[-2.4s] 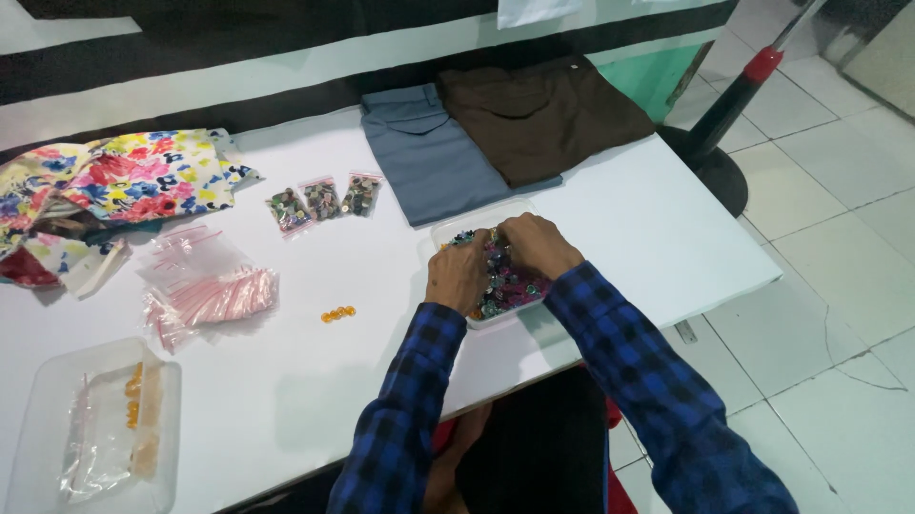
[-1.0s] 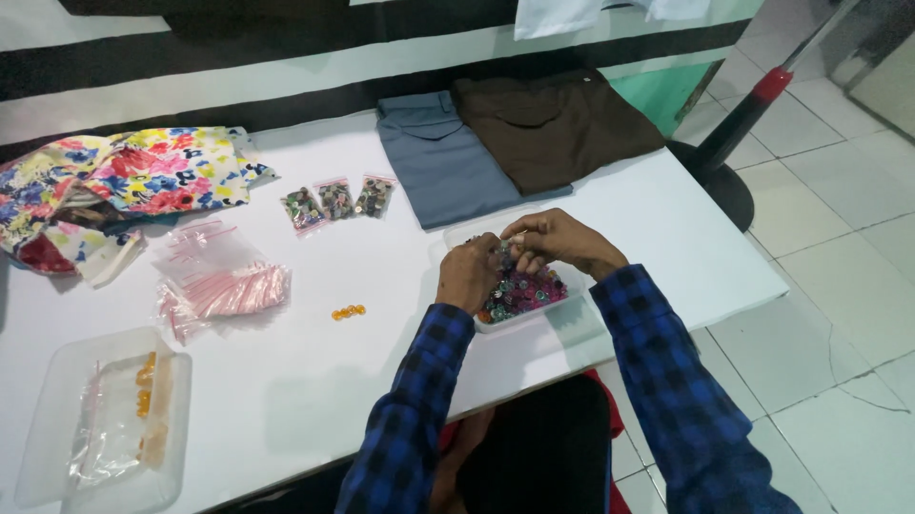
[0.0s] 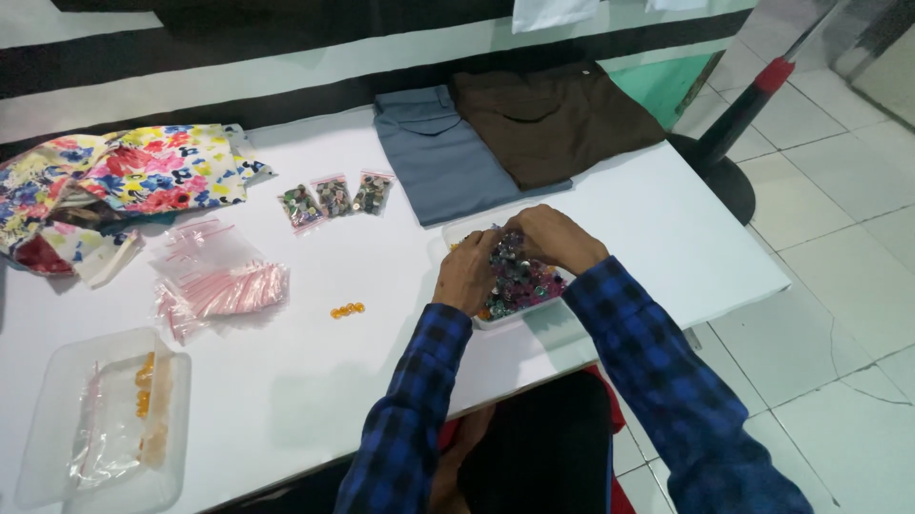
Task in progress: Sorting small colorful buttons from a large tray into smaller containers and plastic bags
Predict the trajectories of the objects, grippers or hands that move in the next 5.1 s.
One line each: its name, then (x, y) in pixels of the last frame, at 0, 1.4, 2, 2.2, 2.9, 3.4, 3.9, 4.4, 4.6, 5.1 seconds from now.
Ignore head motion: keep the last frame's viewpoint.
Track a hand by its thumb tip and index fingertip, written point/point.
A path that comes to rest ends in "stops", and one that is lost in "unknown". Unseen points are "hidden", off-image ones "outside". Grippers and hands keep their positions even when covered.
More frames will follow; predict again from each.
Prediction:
left hand: (485, 273)/(499, 239) (489, 267)/(502, 251) (501, 258)/(496, 245) (499, 256)/(499, 243) (499, 250)/(494, 239) (481, 252)/(488, 251) (475, 259)/(480, 251) (473, 255)/(481, 251) (478, 270)/(483, 273) (489, 274)/(491, 281)
right hand: (515, 249)/(511, 234) (531, 253)/(536, 261) (514, 247)/(510, 254) (515, 245)/(506, 248) (513, 254)/(502, 248) (506, 267)/(508, 261) (482, 292)/(486, 281) (488, 290)/(497, 281) (505, 275)/(503, 271) (508, 278)/(508, 275)

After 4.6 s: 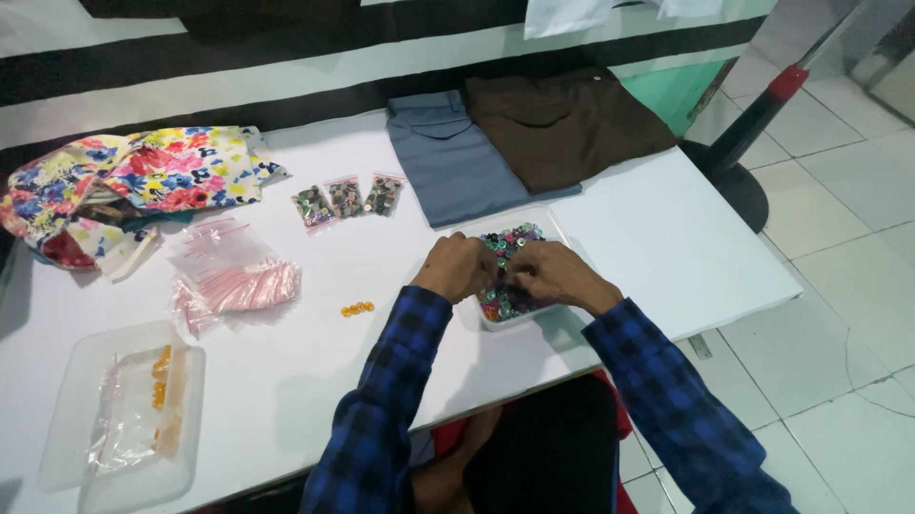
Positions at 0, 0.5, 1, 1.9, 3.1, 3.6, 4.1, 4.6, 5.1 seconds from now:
left hand: (486, 272)/(491, 275) (496, 276)/(499, 283) (482, 269)/(484, 274) (495, 263)/(494, 251) (495, 259)/(499, 255) (495, 258)/(499, 254) (408, 301)/(406, 297) (362, 330)/(360, 320) (358, 332)/(348, 310)
right hand: (512, 277)/(511, 274) (515, 280)/(515, 277) (531, 285)/(529, 281) (514, 265)/(499, 255) (509, 263)/(503, 249) (507, 257)/(501, 247) (416, 299)/(408, 290) (366, 324)/(362, 314) (365, 326)/(369, 295)

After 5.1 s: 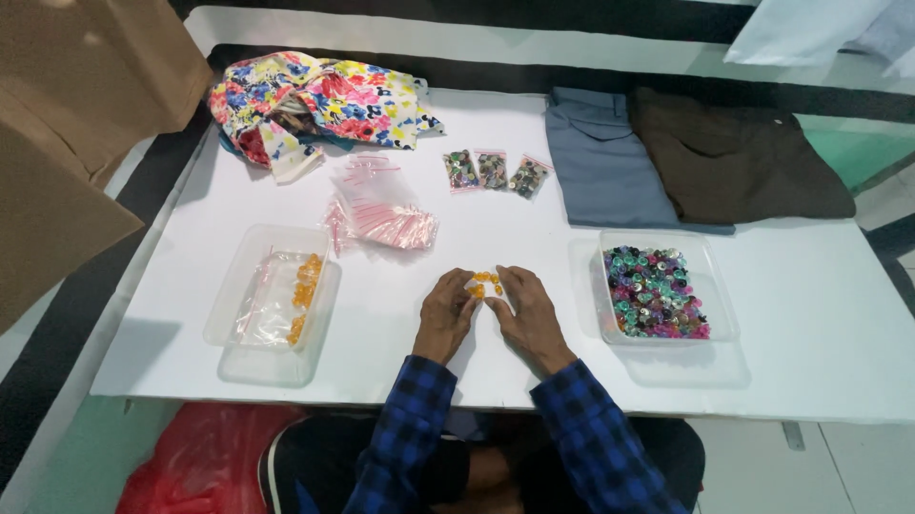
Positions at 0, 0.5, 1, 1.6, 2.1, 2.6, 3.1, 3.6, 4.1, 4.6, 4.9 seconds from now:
small clear zip bag: hidden hidden hidden hidden hidden (433, 196) (501, 263) (507, 264) (495, 280) (504, 269) (506, 275)
left hand: (475, 300)/(473, 277) (478, 299)/(478, 279) (414, 261)/(411, 252) (416, 259)/(405, 233) (419, 262)/(407, 234) (427, 259)/(416, 242) (471, 265)/(478, 255) (492, 276)/(491, 275) (512, 284)/(506, 290) (492, 282)/(492, 281) (492, 284)/(496, 279)
right hand: (487, 297)/(497, 269) (484, 299)/(488, 273) (456, 241)/(456, 232) (417, 201)/(405, 197) (417, 205)/(414, 200) (459, 195)/(450, 186) (536, 251)/(525, 242) (535, 260)/(551, 236) (520, 291)/(513, 280) (527, 285)/(524, 277) (525, 295)/(506, 292)

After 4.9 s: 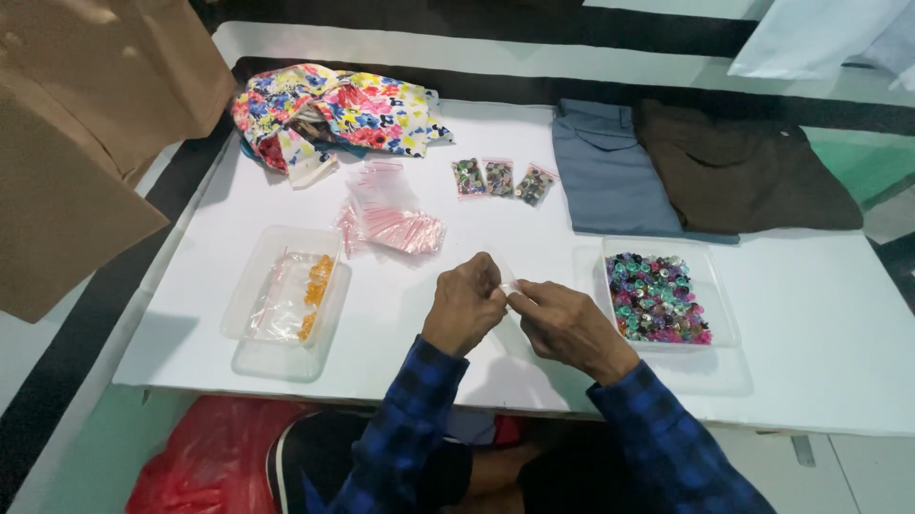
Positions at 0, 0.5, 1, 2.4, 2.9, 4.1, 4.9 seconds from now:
small clear zip bag: (505, 283) (501, 293) (496, 291) (483, 290) (482, 292) (472, 294) (453, 291)
left hand: (491, 292)/(495, 287) (502, 311)/(517, 280) (487, 301)/(484, 292) (470, 296)/(466, 291) (474, 295)/(469, 284) (466, 293)/(462, 284) (447, 288)/(444, 280)
right hand: (522, 303)/(504, 299) (521, 302)/(511, 299) (506, 304)/(507, 296) (493, 282)/(483, 268) (497, 271)/(494, 256) (480, 273)/(475, 262) (488, 293)/(482, 278)

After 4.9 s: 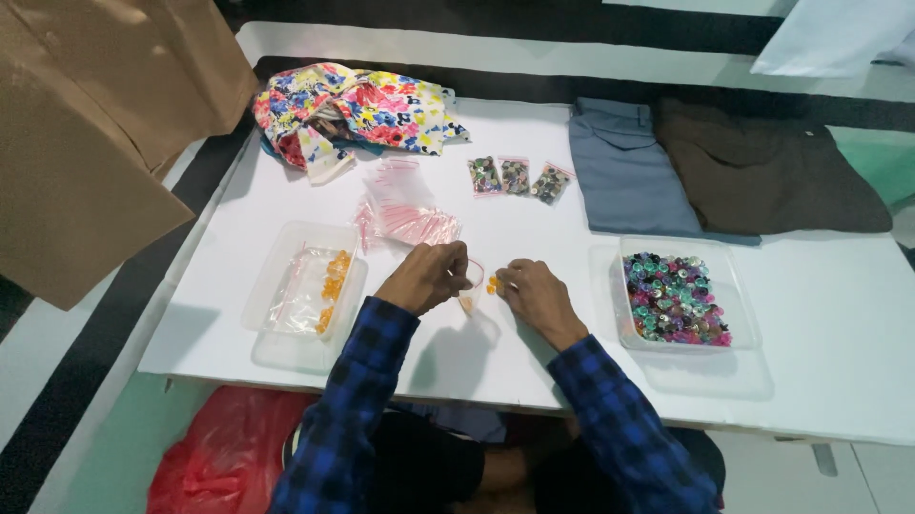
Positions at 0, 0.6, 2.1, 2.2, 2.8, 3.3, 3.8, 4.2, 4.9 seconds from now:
small clear zip bag: (469, 288) (477, 289) (467, 283) (467, 283) (475, 291) (485, 292) (491, 294) (491, 300) (400, 276)
bunch of orange buttons: (493, 286) (511, 273) (467, 299) (468, 299) (475, 299) (484, 297) (491, 305) (492, 313) (413, 286)
left hand: (464, 286)/(461, 278) (469, 284)/(466, 278) (462, 279)/(457, 272) (463, 279)/(458, 273) (474, 279)/(470, 273) (483, 280)/(480, 267) (491, 279)/(488, 271) (496, 286)/(493, 281) (386, 253)/(383, 253)
right hand: (504, 291)/(498, 276) (513, 276)/(514, 264) (498, 278)/(494, 269) (500, 266)/(497, 253) (490, 270)/(481, 247) (498, 281)/(497, 236) (504, 277)/(498, 256) (502, 280)/(495, 274) (428, 261)/(425, 253)

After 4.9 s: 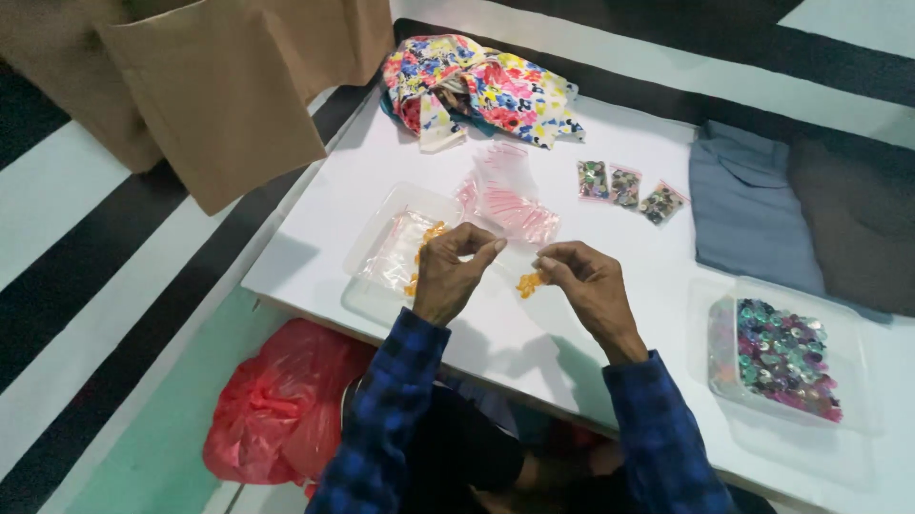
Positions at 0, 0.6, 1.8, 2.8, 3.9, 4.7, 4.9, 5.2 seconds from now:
small clear zip bag: (519, 270) (402, 257) stops
bunch of orange buttons: (529, 283) (415, 273) (427, 258) (423, 279) (428, 271) stops
left hand: (503, 242)/(498, 242) (385, 251)/(375, 241) (385, 257)/(384, 255) (391, 247)/(382, 245) (584, 273)/(586, 262) (748, 367)/(751, 355) (732, 357)/(758, 341) (768, 350)/(780, 330)
right hand: (540, 260)/(538, 252) (419, 242)/(416, 240) (403, 283)/(409, 271) (410, 283)/(414, 256) (640, 262)/(637, 246) (816, 390)/(807, 386) (804, 376)/(794, 382) (780, 380)/(774, 359)

